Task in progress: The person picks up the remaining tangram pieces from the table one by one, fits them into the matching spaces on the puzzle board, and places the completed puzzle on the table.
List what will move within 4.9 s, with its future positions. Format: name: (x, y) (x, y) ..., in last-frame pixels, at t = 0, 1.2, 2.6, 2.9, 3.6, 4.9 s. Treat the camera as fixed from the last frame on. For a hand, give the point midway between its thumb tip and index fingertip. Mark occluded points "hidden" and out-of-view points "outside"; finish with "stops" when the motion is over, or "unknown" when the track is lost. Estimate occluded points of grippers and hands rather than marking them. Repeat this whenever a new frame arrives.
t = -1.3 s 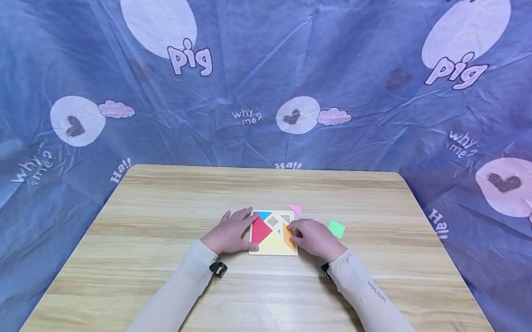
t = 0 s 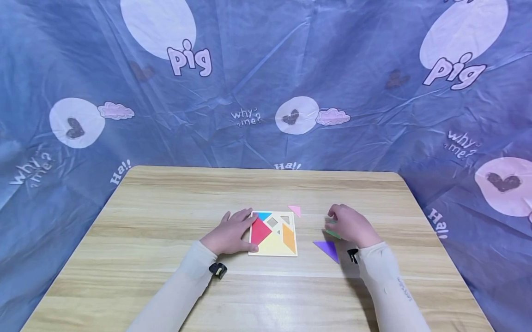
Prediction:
green square tangram piece: (333, 233) (333, 227) (330, 226) (328, 225) (323, 223) (316, 212)
right hand: (334, 224) (342, 235) (339, 226) (338, 224) (333, 222) (327, 211)

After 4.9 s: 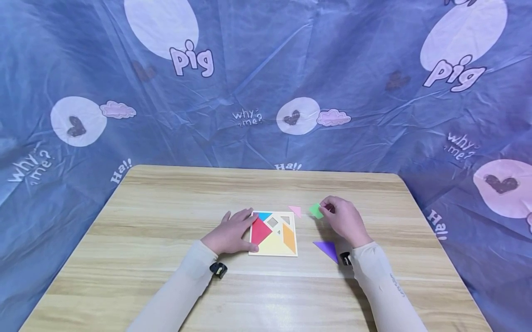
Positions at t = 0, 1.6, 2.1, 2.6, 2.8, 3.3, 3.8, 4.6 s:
green square tangram piece: (317, 211) (279, 214) (272, 219) stops
right hand: (327, 210) (289, 214) (281, 217) (280, 219) (280, 220) (279, 221) (278, 218) (313, 211)

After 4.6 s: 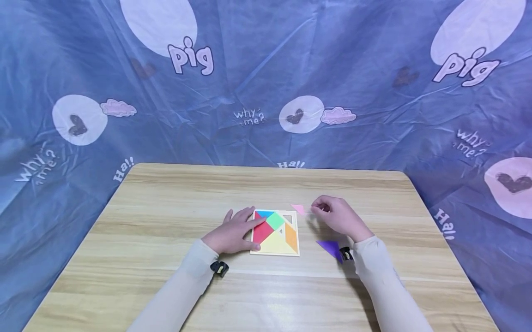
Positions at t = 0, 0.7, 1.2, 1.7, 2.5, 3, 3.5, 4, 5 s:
small pink triangle tangram piece: (299, 208) (299, 208) (299, 208) (306, 215) (307, 221) (309, 224) stops
right hand: (317, 212) (315, 229) (308, 226) (315, 227) (318, 226) (320, 225) (314, 229) stops

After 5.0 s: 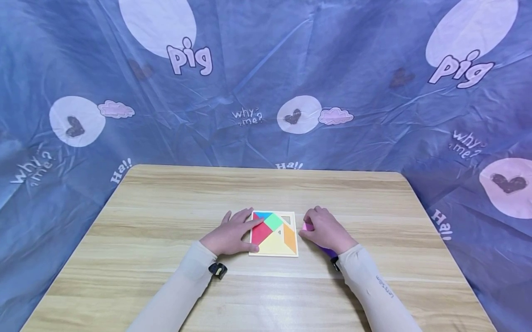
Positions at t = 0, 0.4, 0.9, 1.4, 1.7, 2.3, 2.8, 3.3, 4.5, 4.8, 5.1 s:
small pink triangle tangram piece: (308, 227) (309, 227) (310, 225) (310, 226) (311, 226) (313, 225) (316, 227) (314, 222) (281, 230) stops
right hand: (309, 230) (311, 233) (317, 229) (317, 231) (319, 230) (320, 227) (321, 223) (318, 218) (288, 226) (287, 227) (287, 230)

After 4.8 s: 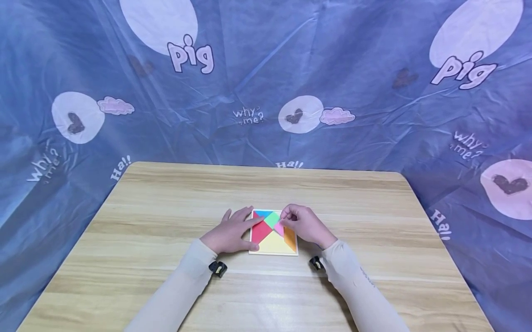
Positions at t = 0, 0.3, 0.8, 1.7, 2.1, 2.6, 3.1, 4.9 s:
right hand: (286, 224) (286, 227) (288, 229) (290, 238) (288, 237) (288, 238) (285, 236) (320, 226)

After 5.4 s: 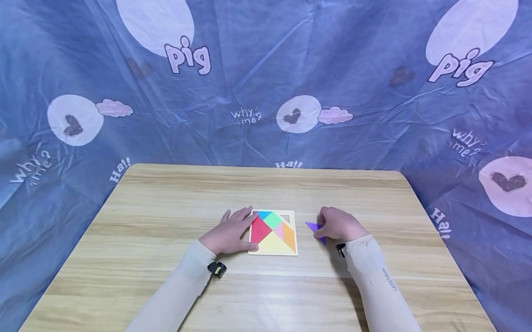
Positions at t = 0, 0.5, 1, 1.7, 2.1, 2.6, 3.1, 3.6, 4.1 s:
purple triangle tangram piece: (318, 230) (317, 228) (312, 222) (312, 221) (312, 221) (310, 219) (309, 221) (307, 213) (291, 209)
right hand: (324, 233) (325, 232) (319, 226) (323, 226) (322, 225) (318, 225) (319, 219) (317, 210) (300, 207)

